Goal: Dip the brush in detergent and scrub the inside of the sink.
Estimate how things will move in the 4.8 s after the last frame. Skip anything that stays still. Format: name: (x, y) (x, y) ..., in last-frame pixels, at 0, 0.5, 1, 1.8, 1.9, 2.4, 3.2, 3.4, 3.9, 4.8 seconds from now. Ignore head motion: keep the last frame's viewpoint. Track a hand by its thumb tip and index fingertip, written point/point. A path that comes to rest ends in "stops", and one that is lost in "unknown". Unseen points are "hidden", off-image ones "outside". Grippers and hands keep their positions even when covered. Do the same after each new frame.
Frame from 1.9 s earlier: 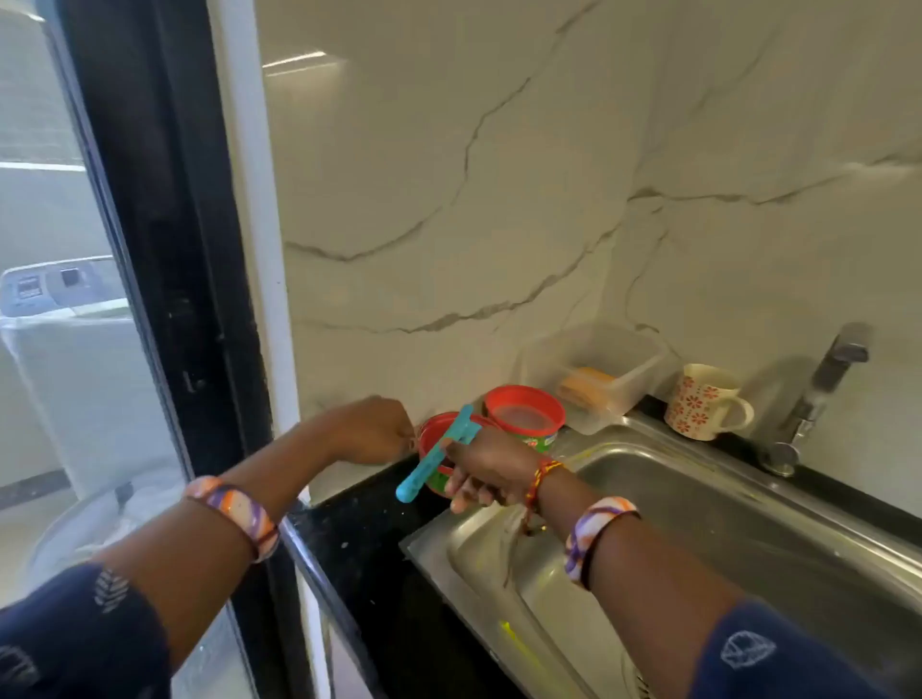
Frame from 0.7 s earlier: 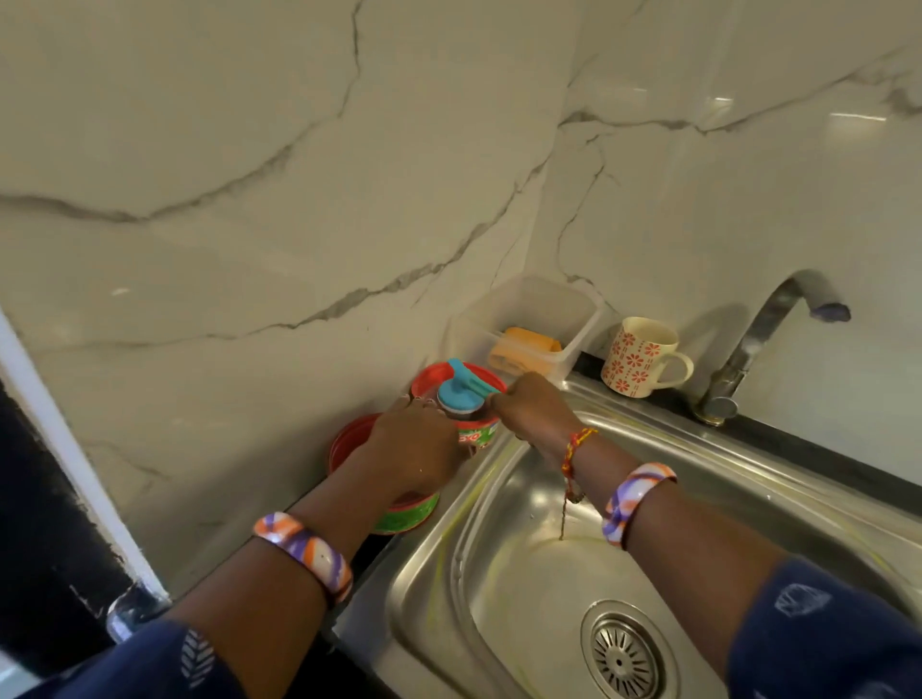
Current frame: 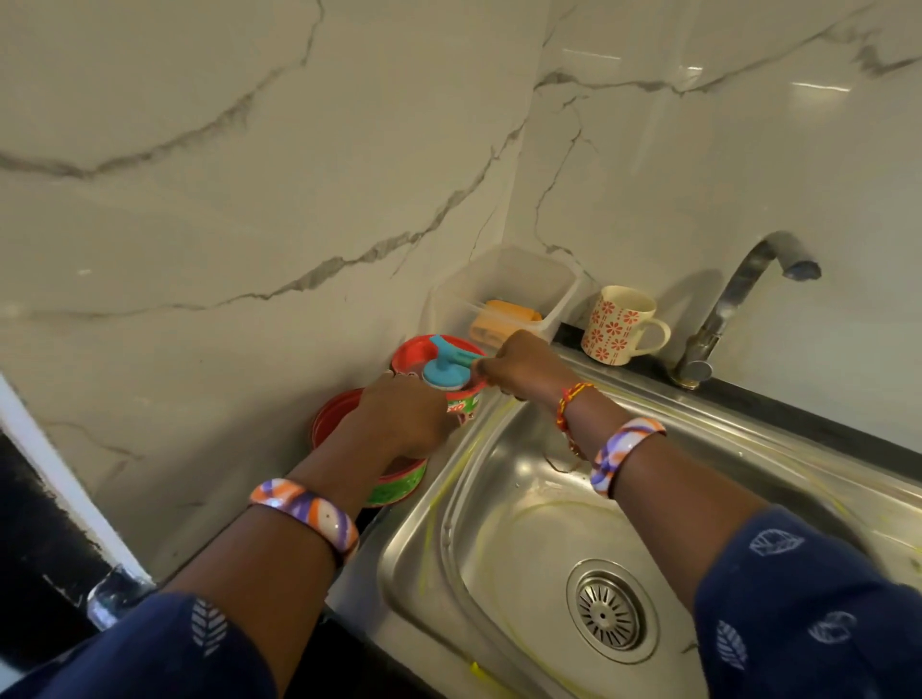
blue dish brush: (457, 360) (602, 353) (669, 531) (657, 507) (580, 474) (740, 559) (719, 548) (584, 480) (733, 572) (630, 501)
left hand: (460, 410)/(433, 405) (500, 429)/(484, 385) (531, 478)/(530, 423) (498, 464)/(497, 418) (499, 463)/(498, 416) (501, 465)/(499, 420) (504, 465)/(500, 418) (508, 462)/(504, 418) (503, 458)/(500, 430) (495, 451)/(493, 433)
right hand: (472, 365)/(485, 373) (609, 373)/(602, 394) (672, 535)/(671, 553) (639, 504)/(643, 495) (574, 484)/(570, 458) (736, 572)/(742, 567) (705, 557)/(706, 544) (576, 498)/(573, 480) (721, 590)/(721, 579) (614, 511)/(619, 509)

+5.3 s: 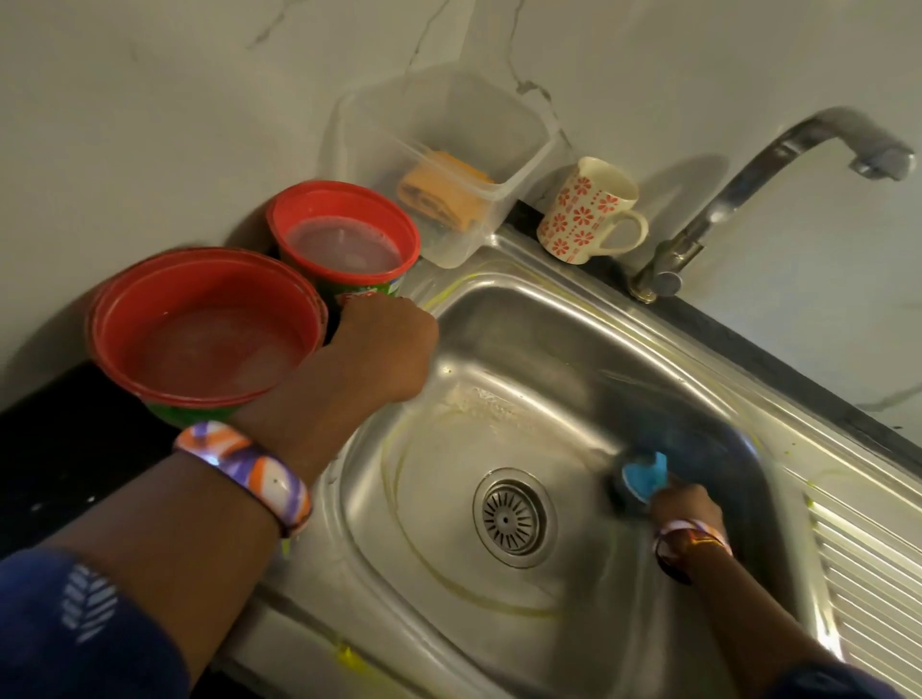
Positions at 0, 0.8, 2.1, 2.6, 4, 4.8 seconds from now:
blue dish brush: (653, 477) (626, 464) (419, 439) (411, 475) (498, 378) (395, 517)
left hand: (410, 352)/(412, 325) (406, 344)/(416, 329) (408, 374)/(437, 323) (406, 374)/(438, 324) (404, 369)/(438, 328) (402, 367)/(429, 336)
right hand: (659, 496)/(666, 499) (613, 466)/(624, 465) (452, 424)/(435, 404) (429, 465)/(410, 445) (514, 376)/(512, 369) (423, 501)/(402, 482)

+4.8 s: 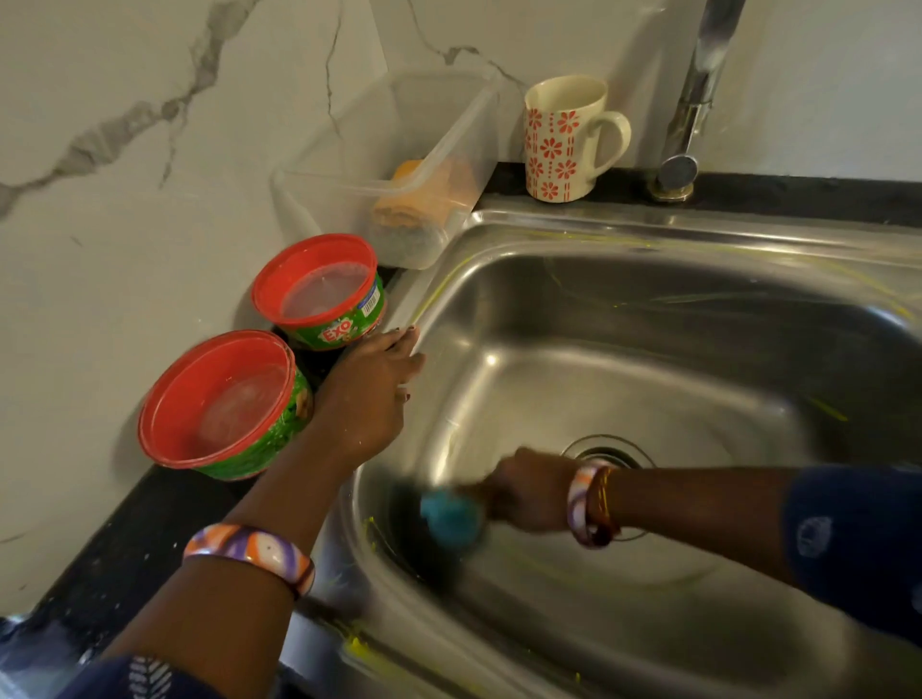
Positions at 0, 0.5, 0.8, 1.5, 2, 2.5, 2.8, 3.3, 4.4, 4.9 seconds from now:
blue dish brush: (458, 512) (486, 390) (464, 464) (515, 349) (477, 409) (504, 557) (544, 579) (652, 585) (509, 536) (450, 489)
left hand: (408, 375)/(430, 337) (407, 374)/(430, 333) (405, 377)/(427, 343) (397, 400)/(418, 371) (396, 414)/(416, 389) (408, 380)/(420, 357) (402, 377)/(419, 352) (408, 376)/(417, 359) stops
right hand: (477, 492)/(462, 477) (498, 408)/(487, 388) (486, 449)/(461, 431) (526, 355)/(520, 344) (488, 400)/(479, 392) (540, 555)/(514, 530) (555, 562)/(527, 536) (653, 573)/(611, 544) (525, 532)/(511, 512) (469, 491)/(456, 470)

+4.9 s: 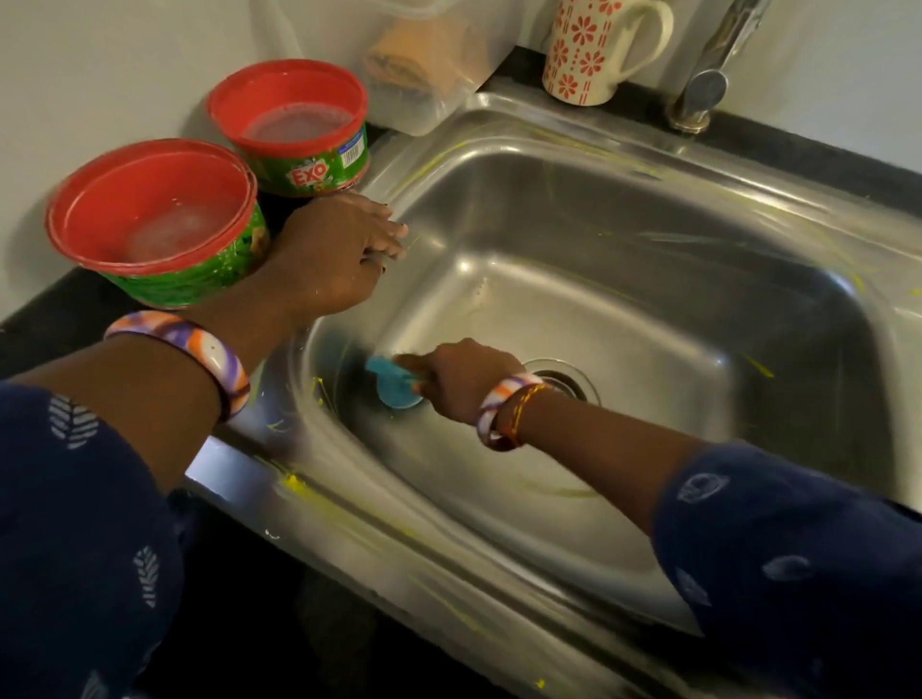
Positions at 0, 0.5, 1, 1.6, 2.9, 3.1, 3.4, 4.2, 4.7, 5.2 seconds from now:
blue dish brush: (401, 379) (465, 463) (491, 275) (424, 369) (658, 331) (635, 299) outside (298, 96) (276, 76) (611, 220)
left hand: (377, 249)/(397, 238) (362, 248)/(399, 235) (366, 250)/(400, 238) (367, 254)/(403, 243) (364, 263)/(398, 258) (396, 276)/(424, 212) (307, 179)/(264, 119) (272, 156)/(269, 149) (274, 164)/(268, 164) (419, 252)/(421, 169)
right hand: (421, 383)/(409, 364) (484, 458)/(453, 425) (497, 286)/(489, 275) (445, 345)/(420, 327) (662, 337)/(658, 319) (656, 325)/(636, 293) (397, 70)/outside (310, 91)/(306, 74) (307, 87)/(286, 66) (628, 262)/(613, 272)

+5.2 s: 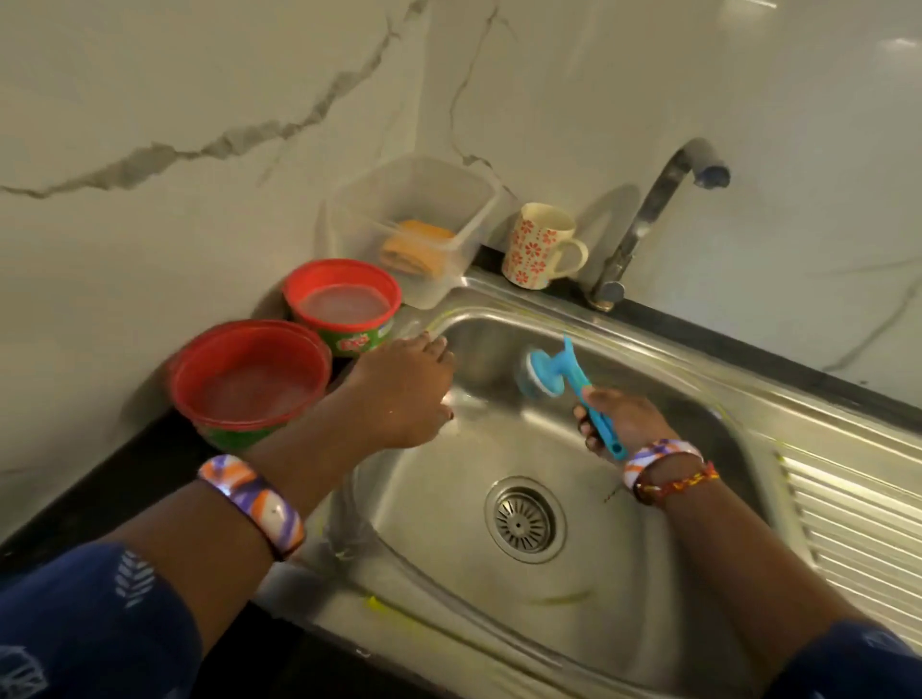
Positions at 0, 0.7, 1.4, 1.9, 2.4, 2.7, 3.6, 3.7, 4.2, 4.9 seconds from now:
blue dish brush: (573, 376) (469, 392) (463, 392) (642, 470) (483, 408) (652, 480) (645, 477) (601, 449) (561, 425) (480, 397)
left hand: (448, 401)/(443, 340) (405, 387)/(418, 339) (404, 393)/(413, 347) (407, 385)/(421, 342) stops
right hand: (587, 404)/(580, 412) (481, 413)/(481, 392) (468, 414)/(471, 402) (641, 477)/(651, 477) (500, 424)/(499, 428) (653, 491)/(657, 487) (634, 485)/(647, 491) (590, 452)/(601, 461) (582, 442)/(587, 448) (487, 408)/(489, 404)

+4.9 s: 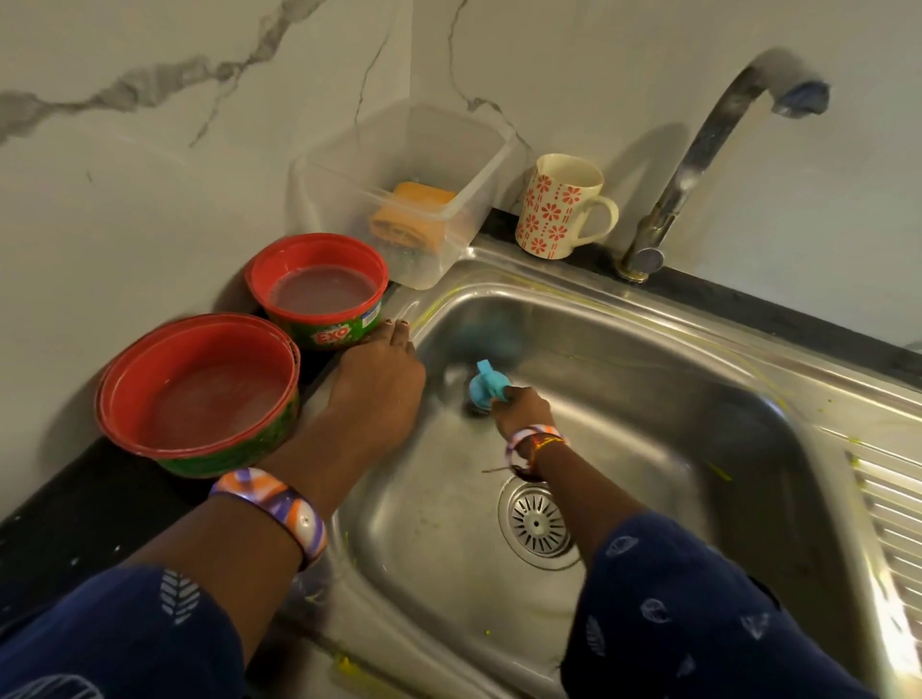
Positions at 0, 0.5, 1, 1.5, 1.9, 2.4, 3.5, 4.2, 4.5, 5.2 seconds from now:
blue dish brush: (491, 383) (683, 488) (446, 407) (670, 541) (649, 493) (644, 619) (444, 578) (408, 544) (578, 583) (468, 571)
left hand: (399, 374)/(414, 324) (400, 375)/(413, 327) (406, 374)/(414, 324) (401, 375)/(410, 329) (506, 572)/(511, 516) (538, 658)/(549, 637) (398, 551)/(366, 478) (383, 542)/(350, 476) stops
right hand: (499, 397)/(502, 390) (690, 491)/(703, 484) (455, 418)/(462, 423) (675, 556)/(687, 564) (657, 489)/(670, 486) (662, 621)/(665, 614) (483, 583)/(480, 571) (440, 562)/(411, 530) (629, 572)/(606, 572) (496, 566)/(462, 544)

